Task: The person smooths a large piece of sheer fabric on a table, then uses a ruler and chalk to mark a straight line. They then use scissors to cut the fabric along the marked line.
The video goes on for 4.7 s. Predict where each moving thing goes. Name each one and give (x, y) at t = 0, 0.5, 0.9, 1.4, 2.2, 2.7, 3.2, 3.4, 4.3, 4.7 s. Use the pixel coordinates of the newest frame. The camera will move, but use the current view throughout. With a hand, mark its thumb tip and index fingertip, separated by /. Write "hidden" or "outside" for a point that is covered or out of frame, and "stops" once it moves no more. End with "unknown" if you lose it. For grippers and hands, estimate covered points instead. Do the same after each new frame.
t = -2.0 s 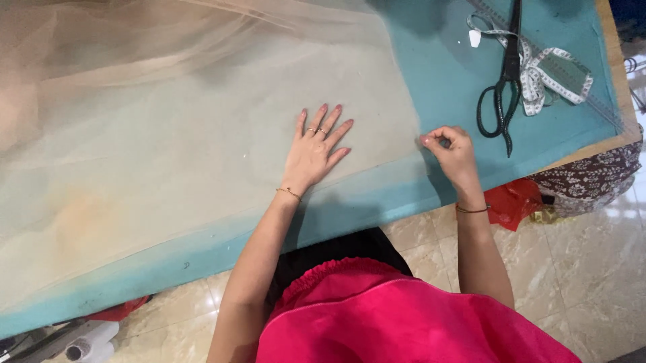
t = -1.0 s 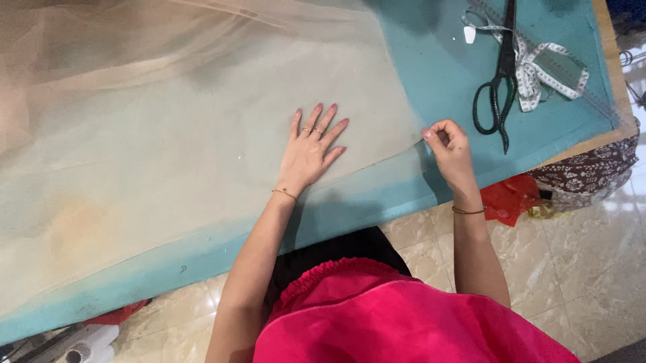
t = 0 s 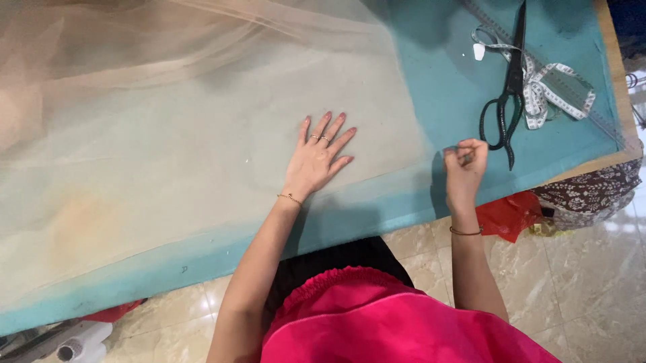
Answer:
sheer peach fabric: (197, 131) (179, 144) (171, 149) stops
left hand: (351, 157)/(353, 127) (308, 194)/(304, 183) (295, 187)/(293, 183) (300, 187)/(301, 174) (289, 197)/(288, 186) (278, 178)/(275, 169) (278, 184)/(282, 172) (285, 185)/(290, 174) (291, 179)/(294, 168) (295, 188)/(293, 181)
right hand: (446, 150)/(458, 145) (346, 184)/(348, 175) (322, 189)/(326, 177) (323, 173)/(328, 172) (323, 191)/(321, 177) (302, 172)/(305, 169) (303, 165)/(308, 167) stops

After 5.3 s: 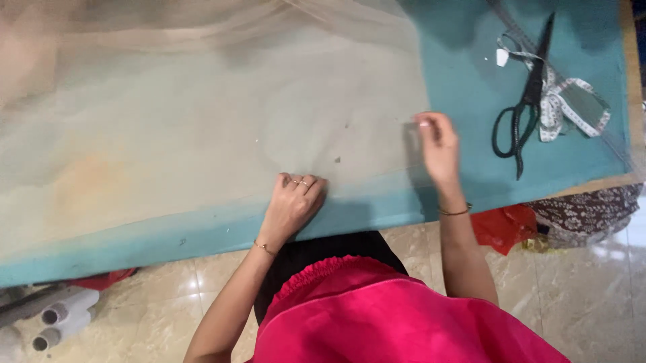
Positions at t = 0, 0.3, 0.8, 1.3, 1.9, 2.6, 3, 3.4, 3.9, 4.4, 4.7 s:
sheer peach fabric: (204, 119) (220, 110) (224, 103) (216, 114) (210, 119) (201, 123) (196, 125) (202, 120) (200, 121) (204, 122) (203, 126)
left hand: (318, 194)/(320, 181) (316, 191)/(321, 182) (323, 184)/(322, 181) (322, 187)/(317, 183) (288, 193)/(290, 189) (293, 207)/(295, 201) (314, 198)/(307, 187) (336, 184)/(331, 150) (337, 186)/(332, 151) (339, 212)/(336, 184) (334, 215)/(331, 198)
right hand: (420, 124)/(416, 121) (458, 143)/(454, 142) (451, 148)/(455, 148) (387, 164)/(388, 150) (439, 156)/(438, 153) (429, 179)/(426, 171) (427, 98)/(430, 84) (398, 47)/(406, 40) (420, 51)/(425, 47) (415, 149)/(420, 124) (421, 166)/(431, 141)

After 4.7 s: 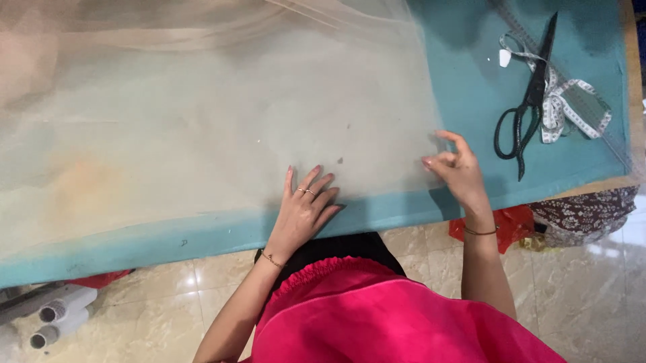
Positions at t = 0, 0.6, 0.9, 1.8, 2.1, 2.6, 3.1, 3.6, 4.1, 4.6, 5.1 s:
sheer peach fabric: (207, 117) (183, 136) (179, 138) (159, 132) (157, 132) (159, 131) (162, 130) (147, 128) (143, 134) (154, 131) (151, 126)
left hand: (338, 208)/(334, 191) (260, 227)/(258, 219) (179, 237)/(173, 231) (164, 236)/(146, 221) (164, 241)/(150, 224) (164, 244)/(151, 232) (147, 218)/(141, 210) (138, 223)/(133, 221) (18, 255)/outside outside outside
right hand: (425, 160)/(435, 135) (359, 173)/(358, 159) (239, 217)/(235, 209) (177, 217)/(181, 210) (174, 225)/(178, 219) (173, 210)/(173, 206) (179, 207)/(185, 205) (154, 226)/(153, 214) (130, 240)/(125, 225) (102, 250)/(86, 237) (97, 255)/(92, 242)

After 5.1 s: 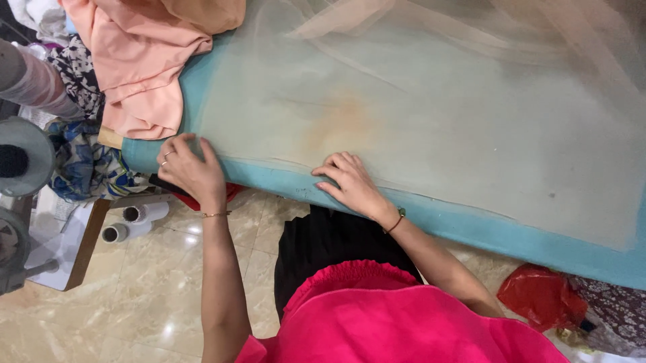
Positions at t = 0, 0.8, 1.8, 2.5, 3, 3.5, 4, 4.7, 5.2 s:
left hand: (203, 140)/(192, 139) (266, 161)/(260, 156) (271, 170)/(262, 170) (280, 160)/(281, 157) (292, 167)/(290, 167) (344, 200)/(344, 186) (298, 183)/(291, 171) (223, 148)/(201, 147) (214, 146)/(203, 146)
right hand: (318, 187)/(317, 175) (302, 169)/(302, 158) (306, 153)/(306, 153) (309, 151)/(305, 154) (311, 153)/(304, 151) (313, 152)/(305, 151) (306, 171)/(297, 154) (302, 173)/(290, 152) (301, 173)/(289, 152)

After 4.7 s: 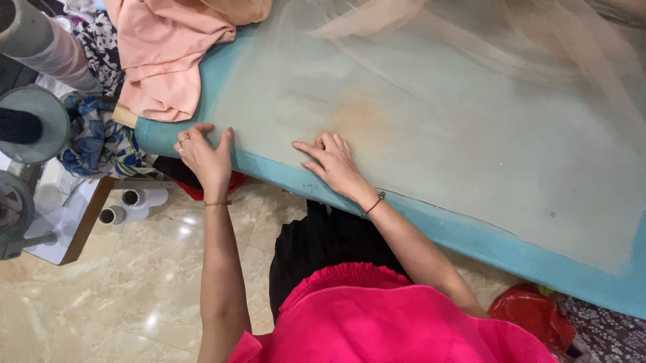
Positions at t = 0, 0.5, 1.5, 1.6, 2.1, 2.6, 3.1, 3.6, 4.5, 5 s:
sheer peach fabric: (439, 113) (440, 113) (436, 124) (434, 119) (472, 121) (508, 139) (499, 142) (506, 141) (538, 141) (558, 148)
left hand: (230, 132)/(208, 128) (220, 129)/(209, 128) (251, 125)/(238, 108) (293, 139)/(286, 118) (373, 174)/(367, 148) (505, 222)/(505, 221) (495, 212)/(493, 213) (523, 209)/(541, 197) (524, 223)/(549, 193) (578, 252)/(606, 232)
right hand: (304, 165)/(295, 143) (304, 165)/(294, 143) (309, 164)/(306, 139) (325, 164)/(328, 139) (600, 217)/(620, 208) (533, 243)/(542, 226) (532, 234)/(537, 220) (530, 229)/(538, 223) (628, 283)/outside outside

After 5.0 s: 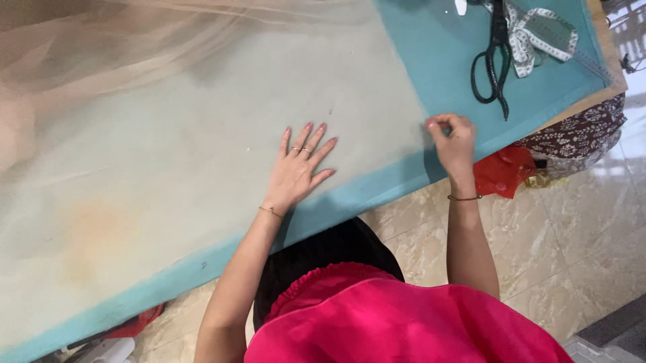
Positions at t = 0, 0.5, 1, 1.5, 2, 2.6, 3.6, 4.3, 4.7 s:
white tailor's chalk: (461, 7) (461, 7) (461, 7) (461, 7) (461, 7) (454, 14) (514, 36) outside (522, 13)
clear plastic ruler: (545, 32) (545, 32) (545, 32) (545, 32) (545, 32) (545, 32) (525, 41) outside (515, 3)
white measuring tape: (531, 37) (531, 37) (531, 37) (531, 37) (531, 37) (531, 37) (513, 82) (511, 64) (509, 62)
black tailor's scissors: (498, 38) (498, 38) (498, 38) (498, 38) (498, 38) (498, 38) (480, 81) (475, 62) (475, 62)
left hand: (334, 171)/(334, 137) (336, 173)/(336, 138) (337, 175)/(336, 140) (364, 173)/(366, 136) (383, 176)/(383, 136) (387, 185)/(381, 143) (388, 184)/(383, 148) (386, 184)/(374, 155) (383, 187)/(371, 157)
right hand: (430, 123)/(435, 121) (441, 112)/(445, 112) (424, 145)/(419, 130) (415, 146)/(407, 134) (467, 91)/(472, 83) (451, 19)/(463, 13) (510, 35)/(523, 32) outside (519, 17)/(528, 15)

